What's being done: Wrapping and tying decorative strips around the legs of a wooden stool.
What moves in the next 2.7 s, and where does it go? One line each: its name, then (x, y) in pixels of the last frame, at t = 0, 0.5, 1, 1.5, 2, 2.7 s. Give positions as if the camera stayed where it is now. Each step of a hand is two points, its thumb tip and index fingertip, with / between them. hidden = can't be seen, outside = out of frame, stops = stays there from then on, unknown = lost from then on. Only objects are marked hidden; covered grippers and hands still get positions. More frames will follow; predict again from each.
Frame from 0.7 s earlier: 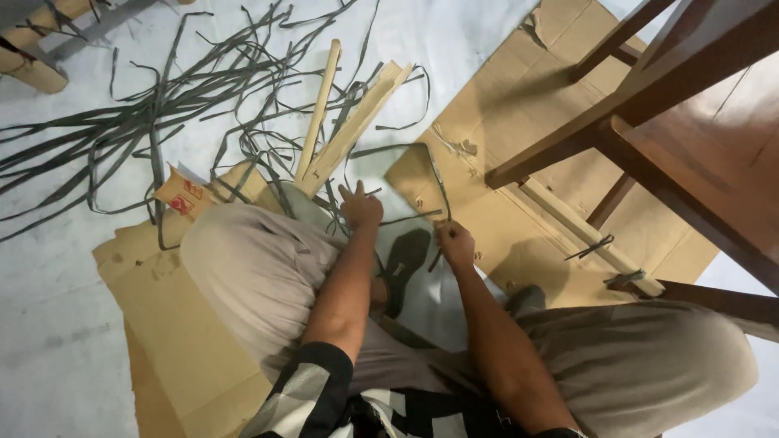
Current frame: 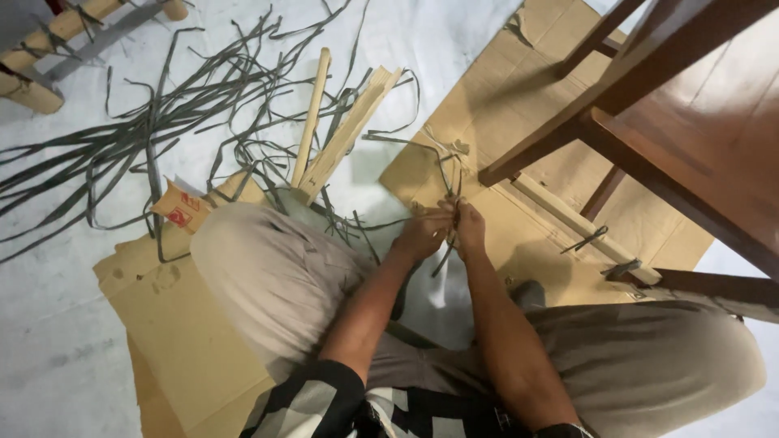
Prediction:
black rubber strip: (442, 173) (447, 199) (445, 198) (436, 193) stops
left hand: (448, 227)/(453, 225) (477, 251)/(479, 250) (538, 212)/(553, 208) (535, 210)/(541, 206) (547, 208)/(545, 205) (537, 208)/(538, 204)
right hand: (459, 197)/(452, 208) (510, 220)/(504, 222) (537, 235)/(525, 238) (536, 227)/(532, 224) (531, 223)/(534, 229) (531, 221)/(530, 224)

